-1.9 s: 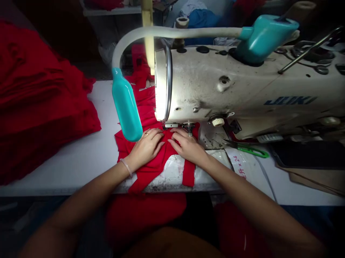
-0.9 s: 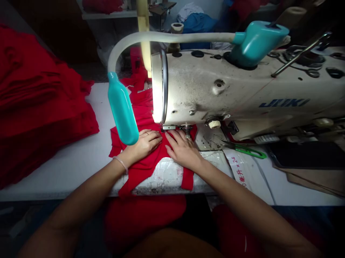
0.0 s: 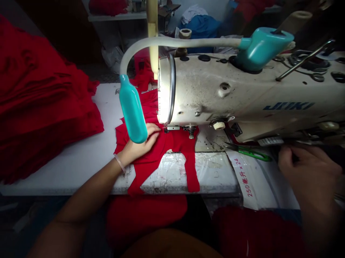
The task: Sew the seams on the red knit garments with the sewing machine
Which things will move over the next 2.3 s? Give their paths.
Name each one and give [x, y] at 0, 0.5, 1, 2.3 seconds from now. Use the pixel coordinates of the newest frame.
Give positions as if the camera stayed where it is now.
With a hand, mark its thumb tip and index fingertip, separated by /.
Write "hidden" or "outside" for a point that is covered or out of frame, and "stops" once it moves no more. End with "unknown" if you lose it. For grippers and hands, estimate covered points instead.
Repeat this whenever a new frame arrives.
green thread snips: [251, 153] [236, 147] [179, 162] [136, 141]
red knit garment with straps: [161, 145] [144, 148] [147, 149] [126, 143]
left hand: [156, 133]/[159, 129] [140, 130]/[141, 128] [144, 146]/[148, 142] [120, 139]/[123, 142]
right hand: [283, 149]/[285, 144] [247, 155]/[239, 152] [177, 161]/[176, 147] [135, 145]/[145, 141]

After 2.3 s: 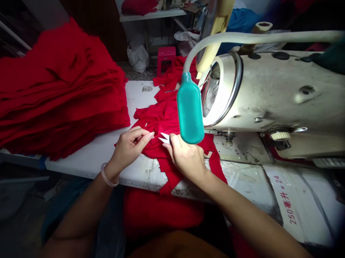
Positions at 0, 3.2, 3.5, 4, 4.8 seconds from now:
green thread snips: [170, 140] [302, 170] stops
red knit garment with straps: [159, 140] [191, 87] stops
red knit garment body panel: hidden [159, 163] [158, 164] [157, 163] [194, 182]
left hand: [152, 135]/[154, 139] [155, 119]/[156, 120] [181, 132]/[181, 130] [172, 116]/[174, 117] [161, 164]/[158, 133]
right hand: [164, 143]/[172, 141] [177, 193]/[183, 196] [170, 185]/[176, 189] [169, 177]/[172, 181] [261, 217]/[265, 205]

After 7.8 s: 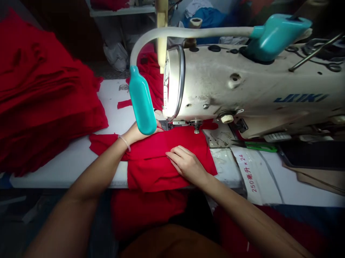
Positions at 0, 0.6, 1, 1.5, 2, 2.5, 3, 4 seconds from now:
red knit garment body panel: [164, 171] [163, 171] [166, 173] [166, 174] [168, 167] [177, 142] [177, 142] [178, 156]
long red knit fabric strip: [148, 147] [150, 147] [155, 146] [158, 145] [162, 140] [164, 132] [165, 133] [159, 157]
left hand: [165, 128]/[163, 128] [161, 126]/[159, 125] [153, 162]/[153, 163] [156, 162]/[162, 157] [157, 156]/[164, 155] [164, 132]/[168, 131] [163, 132]/[168, 132] [166, 141]/[171, 136]
right hand: [173, 155]/[168, 155] [169, 158]/[165, 156] [171, 161]/[164, 157] [171, 161]/[164, 157] [178, 154]/[172, 137] [224, 133]/[224, 134] [288, 142]/[280, 146] [175, 140]/[172, 127]

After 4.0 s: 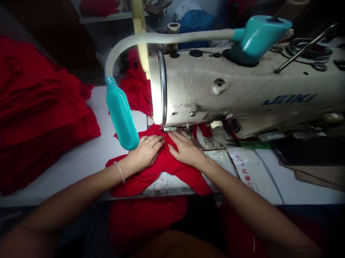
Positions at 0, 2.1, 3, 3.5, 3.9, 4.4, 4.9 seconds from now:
teal gooseneck lamp: [122, 116] [127, 112] [98, 90] [107, 99] [103, 98] stops
red knit garment body panel: [172, 161] [170, 159] [170, 159] [170, 159] [170, 159] [172, 165] [164, 159]
long red knit fabric strip: [154, 163] [140, 155] [140, 155] [140, 155] [140, 155] [146, 148] [145, 164]
left hand: [159, 147]/[165, 141] [144, 115]/[110, 49] [112, 72]/[106, 21] [113, 87]/[110, 37] [55, 96]/[49, 61] [115, 166]/[111, 166] [142, 195]/[138, 190]
right hand: [169, 144]/[165, 132] [254, 45]/[237, 2] [252, 29]/[210, 33] [245, 37]/[210, 36] unknown

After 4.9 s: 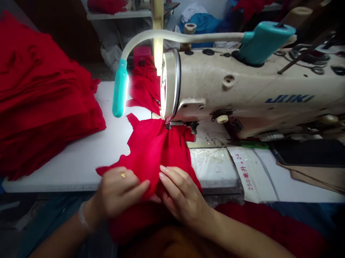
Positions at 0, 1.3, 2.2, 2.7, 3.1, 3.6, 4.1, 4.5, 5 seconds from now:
red knit garment body panel: [170, 152] [166, 155] [171, 151] [170, 149] [168, 150] [167, 151] [167, 150] [164, 147] [167, 149]
long red knit fabric strip: [151, 156] [164, 165] [157, 130] [167, 163] [171, 167] [171, 165] [172, 165] [171, 169] [167, 162]
left hand: [147, 185]/[144, 179] [158, 178]/[170, 173] [159, 147]/[166, 141] [157, 146]/[165, 142] [163, 159]/[166, 157] [166, 169]/[170, 166] [167, 169]/[171, 166] [163, 169]/[170, 164] [163, 149]/[168, 144]
right hand: [163, 196]/[158, 183] [180, 190]/[176, 188] [197, 132]/[186, 134] [170, 198]/[173, 187] [166, 212]/[166, 192] [160, 208]/[159, 190] [158, 210]/[156, 192] [180, 162]/[170, 152] [175, 138]/[172, 128]

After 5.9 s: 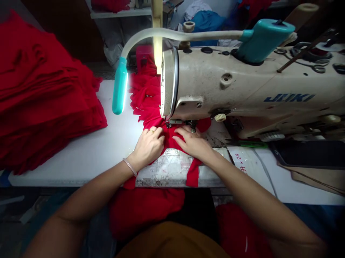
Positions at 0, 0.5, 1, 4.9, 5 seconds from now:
red knit garment body panel: [168, 136] [169, 136] [173, 136] [147, 90] [147, 90]
red knit garment body panel: hidden hidden hidden [141, 175] [141, 166]
left hand: [162, 140]/[161, 140] [166, 142]/[167, 132] [165, 142]/[168, 136] [153, 147]/[157, 144] [139, 125]/[139, 113]
right hand: [179, 134]/[179, 135] [174, 137]/[170, 125] [271, 146]/[270, 131] [159, 186]/[155, 176] [154, 193]/[162, 189]

